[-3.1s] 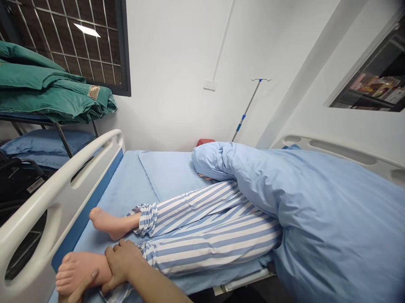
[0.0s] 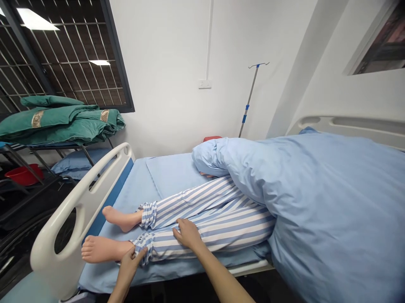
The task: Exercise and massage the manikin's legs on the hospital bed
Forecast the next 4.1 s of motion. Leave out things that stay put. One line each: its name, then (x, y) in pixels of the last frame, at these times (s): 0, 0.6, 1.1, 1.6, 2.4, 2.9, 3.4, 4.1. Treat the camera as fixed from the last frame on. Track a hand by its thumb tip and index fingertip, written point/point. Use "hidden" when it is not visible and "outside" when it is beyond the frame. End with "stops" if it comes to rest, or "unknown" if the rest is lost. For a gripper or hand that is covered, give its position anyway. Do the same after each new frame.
left hand: (146, 247)/(143, 253) (140, 220)/(140, 213) (136, 227)/(130, 213) (146, 196)/(145, 205) (147, 202)/(147, 206) (147, 207)/(146, 207) (145, 192)/(147, 198) (154, 192)/(154, 199)
right hand: (176, 228)/(177, 225) (176, 228)/(178, 226) (176, 229)/(178, 227) (177, 229)/(178, 227) (178, 228)/(178, 228) (144, 197)/(145, 203) (149, 191)/(151, 198) (157, 191)/(160, 199)

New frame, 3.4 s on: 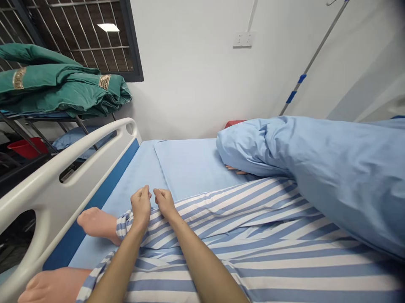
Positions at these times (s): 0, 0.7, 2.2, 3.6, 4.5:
left hand: (148, 190)/(151, 200) (162, 192)/(162, 202) (209, 182)/(210, 191) (152, 198)/(150, 208) (182, 185)/(183, 196)
right hand: (155, 189)/(157, 201) (166, 191)/(170, 203) (215, 176)/(217, 187) (151, 192)/(155, 205) (187, 182)/(190, 194)

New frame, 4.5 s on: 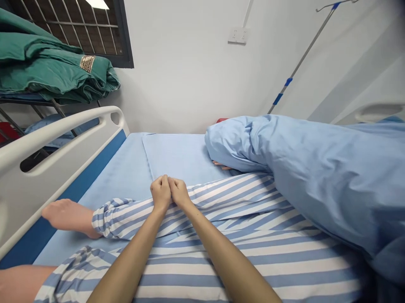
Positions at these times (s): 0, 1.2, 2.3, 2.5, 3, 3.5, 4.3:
left hand: (165, 178)/(165, 189) (203, 174)/(203, 184) (123, 194)/(131, 203) (125, 187)/(133, 200) (146, 180)/(149, 192) (167, 175)/(169, 187) (203, 171)/(205, 181)
right hand: (169, 175)/(172, 187) (206, 170)/(203, 180) (123, 186)/(127, 200) (133, 183)/(134, 196) (150, 180)/(150, 192) (173, 177)/(173, 189) (211, 171)/(210, 182)

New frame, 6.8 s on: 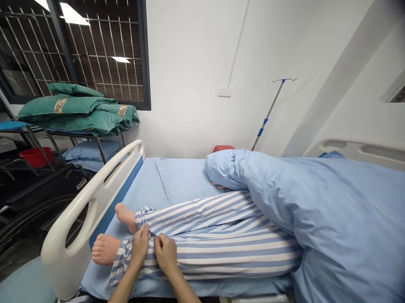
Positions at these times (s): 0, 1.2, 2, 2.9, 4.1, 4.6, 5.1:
left hand: (148, 227)/(149, 238) (162, 226)/(163, 234) (187, 227)/(188, 238) (222, 230)/(222, 241) (183, 232)/(180, 244) (150, 238)/(150, 242) (149, 239)/(149, 237)
right hand: (158, 237)/(157, 248) (166, 225)/(160, 238) (195, 229)/(191, 240) (229, 231)/(223, 241) (246, 235)/(240, 240) (242, 233)/(238, 237) (167, 230)/(163, 240)

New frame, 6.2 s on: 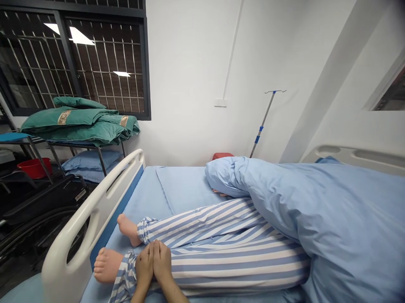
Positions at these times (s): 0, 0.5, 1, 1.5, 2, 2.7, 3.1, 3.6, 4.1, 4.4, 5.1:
right hand: (156, 242)/(151, 253) (162, 239)/(158, 252) (172, 239)/(168, 252) (180, 240)/(176, 253) (194, 239)/(192, 253) (213, 238)/(209, 251) (226, 239)/(222, 251) (244, 242)/(238, 252) (244, 242)/(238, 249) (243, 243)/(239, 251) (181, 242)/(179, 255)

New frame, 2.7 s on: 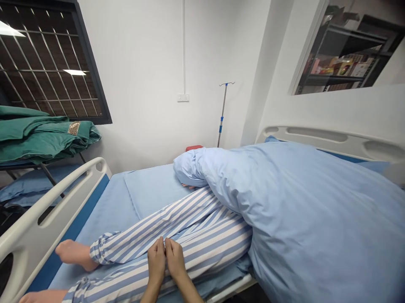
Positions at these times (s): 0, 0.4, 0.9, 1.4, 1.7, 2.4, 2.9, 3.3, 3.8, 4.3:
left hand: (162, 238)/(163, 251) (176, 236)/(177, 247) (191, 228)/(193, 240) (187, 233)/(189, 246) (147, 248)/(145, 261) (104, 276)/(113, 263) (103, 270)/(108, 264) (104, 263)/(109, 264) (108, 263)/(114, 264) (112, 256)/(118, 258)
right hand: (168, 237)/(165, 251) (179, 234)/(177, 247) (196, 231)/(193, 242) (198, 231)/(196, 238) (197, 232)/(196, 240) (137, 251)/(136, 264) (101, 266)/(97, 278) (107, 261)/(100, 276) (110, 257)/(106, 270) (116, 252)/(111, 266)

